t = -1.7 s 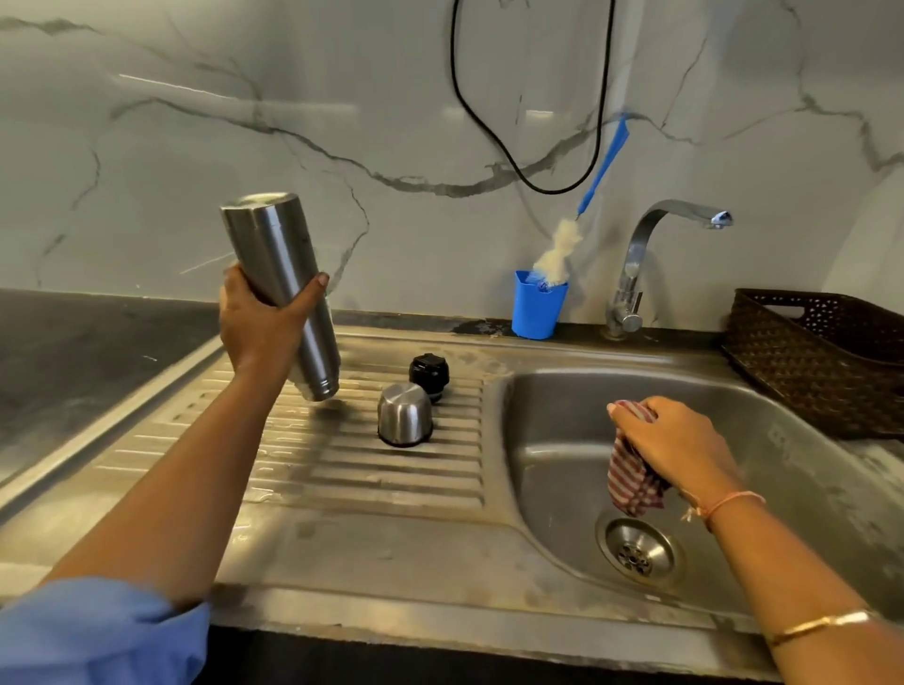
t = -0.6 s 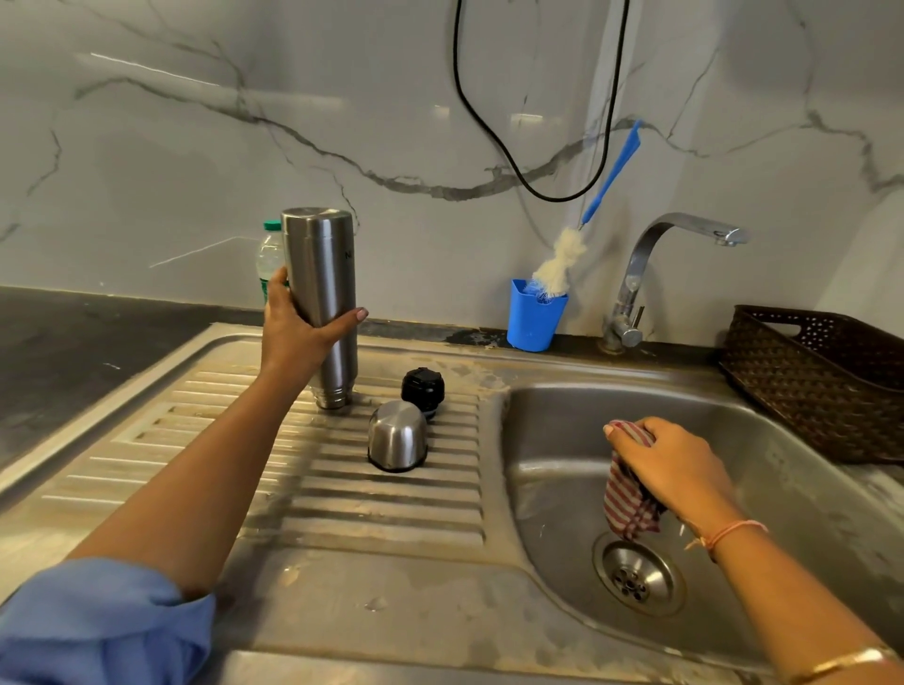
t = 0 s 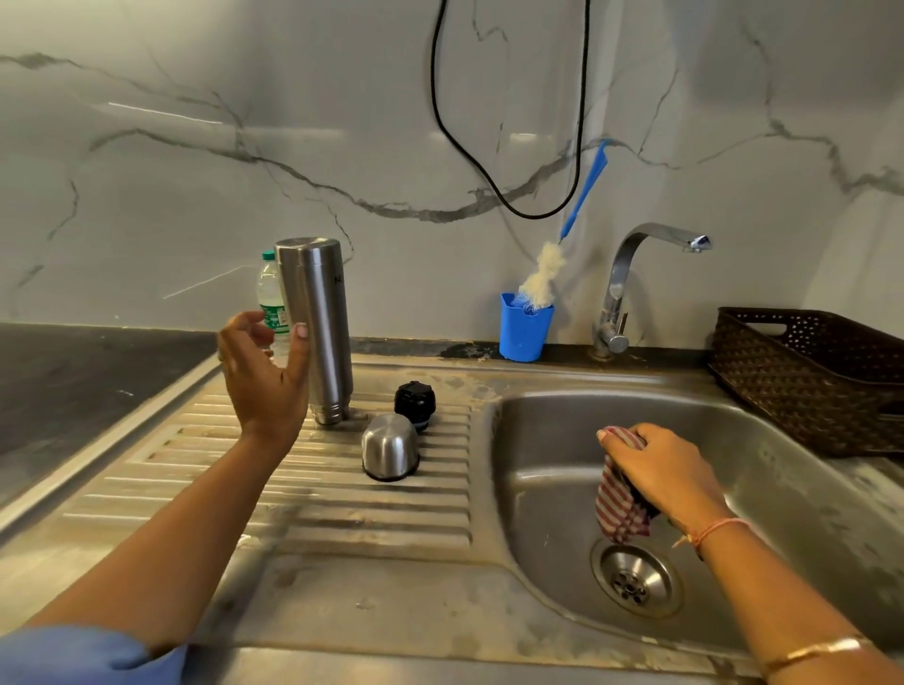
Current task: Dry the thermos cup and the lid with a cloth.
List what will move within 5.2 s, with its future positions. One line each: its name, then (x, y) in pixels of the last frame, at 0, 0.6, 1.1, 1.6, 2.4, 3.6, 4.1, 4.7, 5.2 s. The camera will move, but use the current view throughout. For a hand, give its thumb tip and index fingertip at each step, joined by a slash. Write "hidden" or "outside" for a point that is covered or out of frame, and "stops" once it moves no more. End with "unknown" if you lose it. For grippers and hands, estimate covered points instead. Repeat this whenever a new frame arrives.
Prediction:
black thermos lid: (414, 404) (414, 404) (466, 373) (554, 439) (563, 429) (597, 450) (575, 430) (569, 422) (560, 425)
red checked cloth: (621, 489) (626, 488) (628, 485) (605, 443) (588, 453) (629, 450) (608, 445) (600, 447) (613, 455)
left hand: (297, 322)/(265, 316) (431, 378)/(441, 376) (488, 386)/(468, 344) (569, 419)/(573, 423) (586, 443)/(586, 391) (598, 446)/(600, 399) (600, 430)/(604, 407) (592, 430)/(587, 410) (595, 456)/(570, 400)
right hand: (603, 426)/(614, 454) (608, 422)/(620, 450) (611, 420)/(623, 447) (615, 398)/(613, 388) (588, 402)/(581, 396) (621, 416)/(602, 426) (606, 394)/(591, 379) (599, 404)/(585, 376) (600, 422)/(583, 386)

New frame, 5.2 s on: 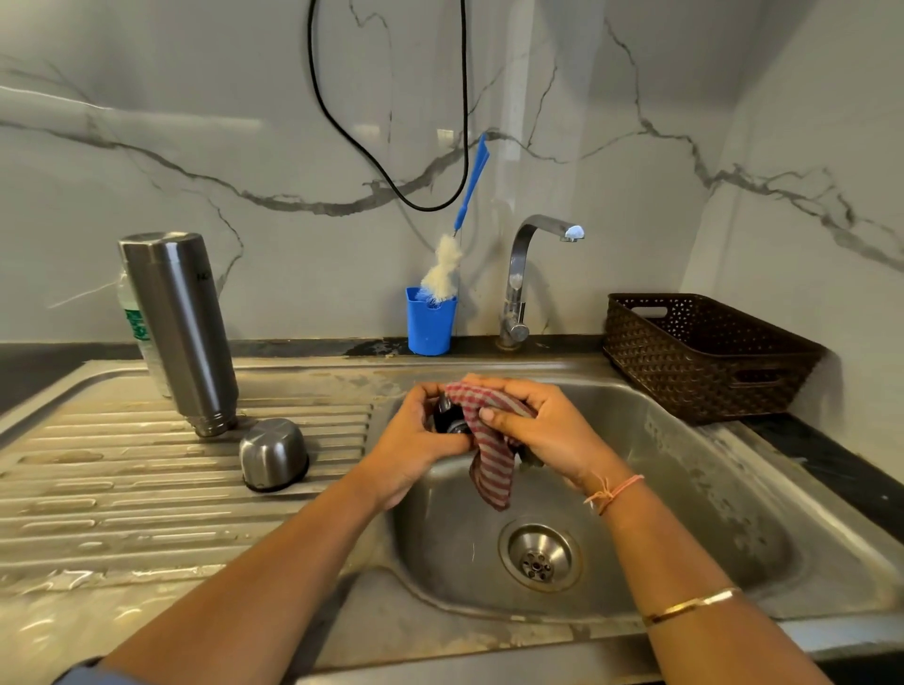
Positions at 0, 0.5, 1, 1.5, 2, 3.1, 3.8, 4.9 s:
black thermos lid: (449, 417) (452, 410) (445, 422) (457, 411) (452, 409) (440, 435) (448, 412) (450, 419)
red checked cloth: (490, 442) (487, 437) (486, 445) (488, 438) (483, 430) (457, 445) (520, 442) (551, 427)
left hand: (478, 444)/(457, 390) (476, 434)/(453, 386) (483, 450)/(449, 376) (486, 432)/(459, 373) (468, 403)/(436, 379) (433, 388)/(440, 398) (479, 431)/(447, 371) (470, 431)/(467, 398)
right hand: (477, 411)/(462, 376) (479, 405)/(465, 371) (468, 420)/(452, 381) (486, 391)/(478, 377) (487, 390)/(474, 385) (453, 401)/(445, 365) (529, 406)/(517, 392) (565, 394)/(558, 398)

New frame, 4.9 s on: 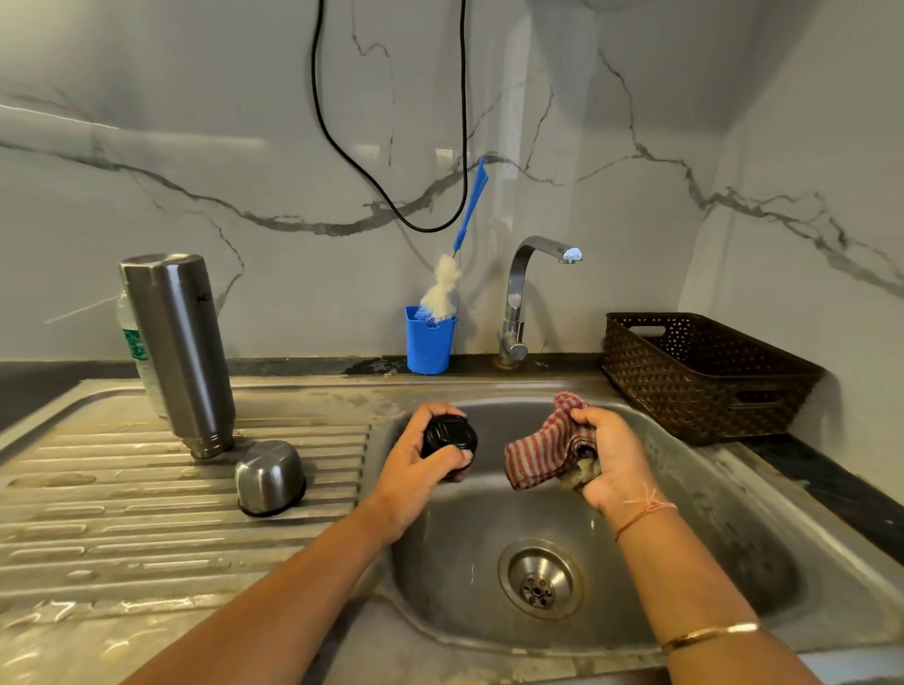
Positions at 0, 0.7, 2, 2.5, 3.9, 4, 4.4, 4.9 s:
black thermos lid: (449, 442) (444, 456) (424, 444) (423, 447) (444, 452) (448, 448) (453, 443) (471, 454)
red checked cloth: (551, 449) (544, 455) (480, 575) (481, 580) (467, 506) (473, 500) (476, 493) (519, 472)
left hand: (469, 455)/(467, 420) (455, 423)/(458, 435) (413, 407)/(429, 416) (405, 404)/(425, 415) (461, 472)/(455, 419) (468, 467)/(458, 417) (466, 459)/(458, 405) (494, 483)/(468, 406)
right hand: (565, 416)/(558, 419) (560, 417)/(551, 415) (432, 507)/(423, 402) (431, 511)/(415, 403) (458, 468)/(469, 459) (475, 459)/(485, 453) (479, 446)/(486, 442) (518, 425)/(524, 430)

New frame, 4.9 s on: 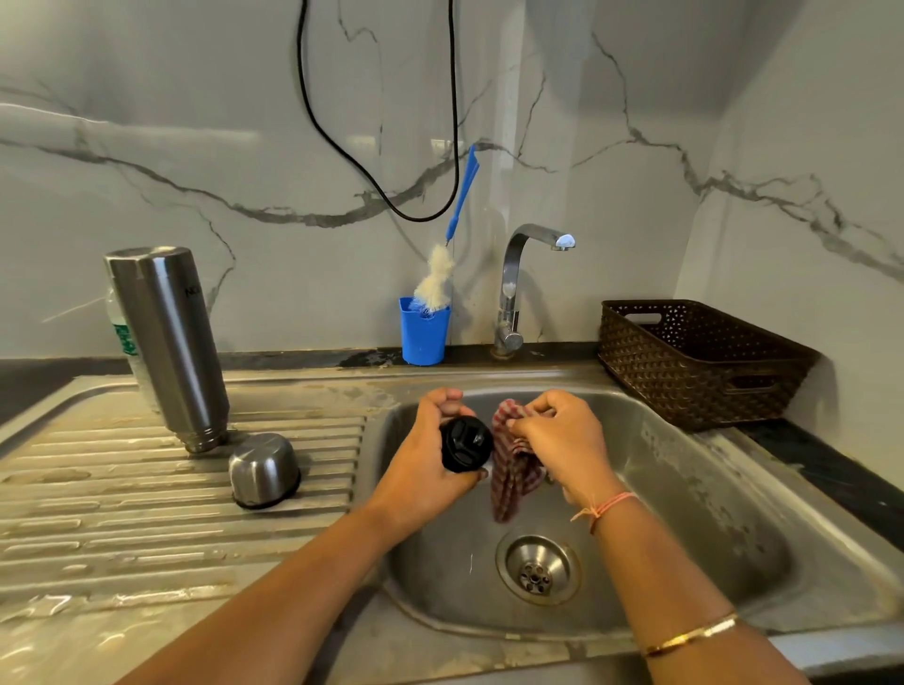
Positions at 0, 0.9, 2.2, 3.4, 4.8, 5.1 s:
black thermos lid: (465, 443) (446, 456) (439, 432) (433, 433) (404, 405) (386, 406)
red checked cloth: (513, 460) (481, 491) (474, 489) (536, 476) (531, 480) (524, 483)
left hand: (487, 472)/(461, 395) (469, 472)/(453, 389) (474, 448)/(437, 382) (452, 447)/(455, 402) (423, 414)/(399, 372) (343, 409)/(325, 378)
right hand: (511, 414)/(517, 418) (468, 453)/(452, 462) (484, 435)/(474, 423) (540, 419)/(535, 409) (531, 422)/(526, 411) (520, 426)/(516, 416)

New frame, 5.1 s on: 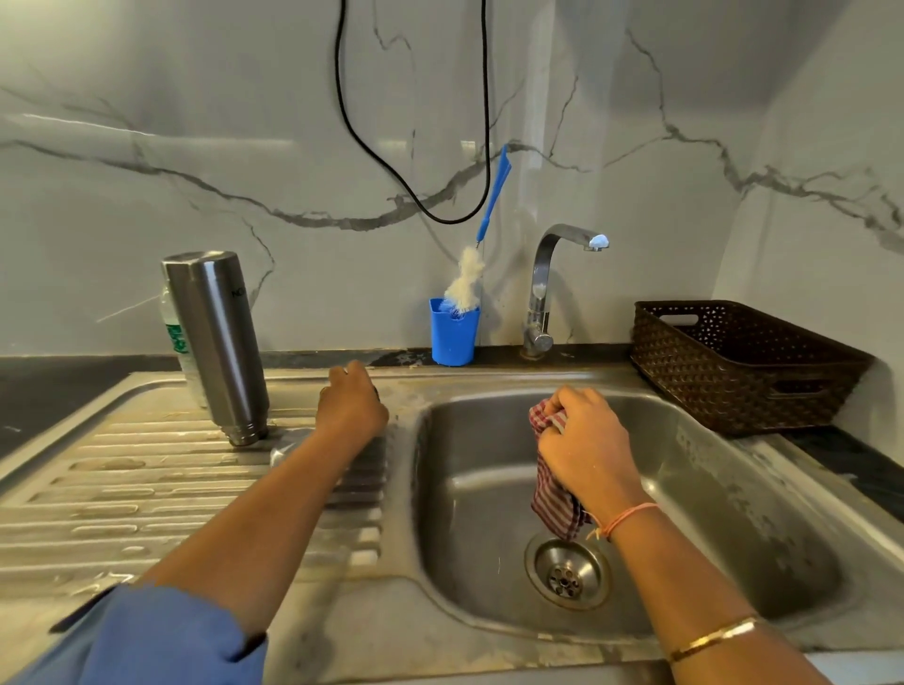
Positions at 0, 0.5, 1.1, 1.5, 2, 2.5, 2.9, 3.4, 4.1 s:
black thermos lid: (420, 403) (392, 405) (359, 407) stops
steel thermos cup: (290, 451) (290, 451) (314, 471) (440, 425) (465, 425) (465, 416) (480, 402) (513, 392) (501, 389)
red checked cloth: (557, 483) (552, 486) (525, 485) (526, 427) (475, 411) (511, 399) (504, 431) (519, 445) (502, 445)
left hand: (377, 406)/(359, 376) (389, 415)/(366, 372) (344, 476)/(312, 436) (441, 382)/(447, 414) (460, 379)/(504, 408) (454, 377)/(474, 398) (493, 384)/(476, 374) (522, 375)/(515, 369) (506, 369)/(521, 374)
right hand: (552, 427)/(548, 416) (549, 427)/(545, 418) (539, 443)/(538, 410) (547, 398)/(541, 384) (452, 428)/(477, 366) (489, 422)/(528, 361) (480, 443)/(495, 403) (504, 403)/(503, 398) (488, 402)/(481, 399)

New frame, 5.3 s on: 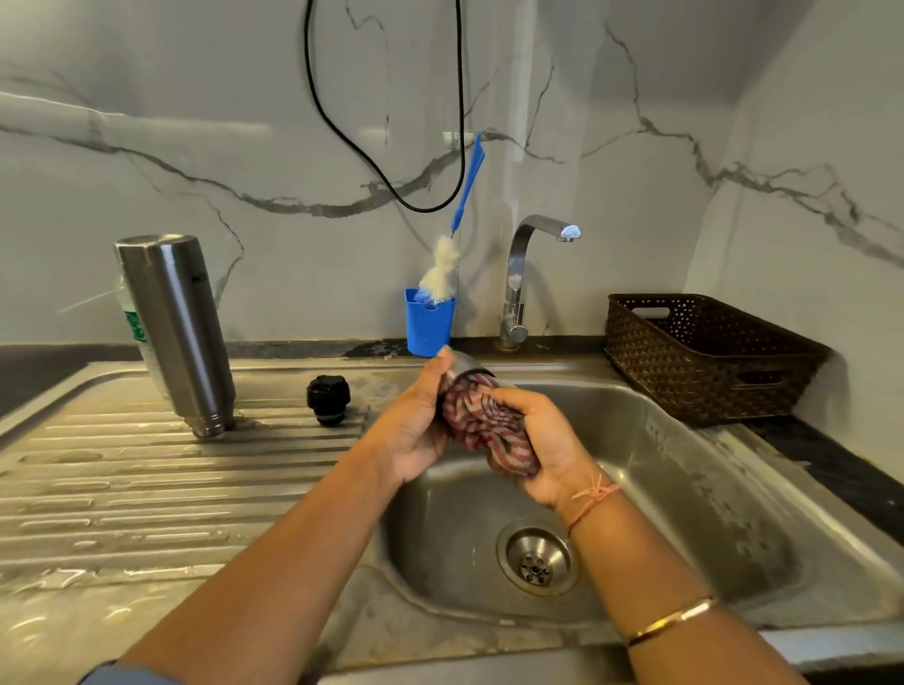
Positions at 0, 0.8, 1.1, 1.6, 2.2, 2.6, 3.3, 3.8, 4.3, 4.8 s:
steel thermos cup: (463, 379) (478, 392) (437, 395) (434, 395) (448, 426) (459, 449) (484, 422) (483, 402) (434, 411) (271, 432)
red checked cloth: (489, 422) (506, 452) (496, 414) (483, 393) (438, 398) (493, 464) (515, 401) (532, 380) (519, 394) (521, 402)
left hand: (454, 350)/(477, 377) (500, 377)/(476, 368) (430, 364)/(453, 376) (427, 388)/(453, 395) (481, 395)/(505, 400) (436, 403)/(452, 405) (461, 409)/(463, 380) (504, 396)/(483, 377) (464, 418)/(430, 378) (294, 447)/(260, 422)
right hand: (477, 393)/(461, 399) (482, 416)/(469, 416) (482, 400)/(462, 409) (479, 398)/(476, 352) (415, 414)/(428, 372) (462, 369)/(447, 393) (508, 360)/(494, 362) (513, 372)/(523, 366) (502, 382)/(509, 378) (507, 393)/(511, 387)

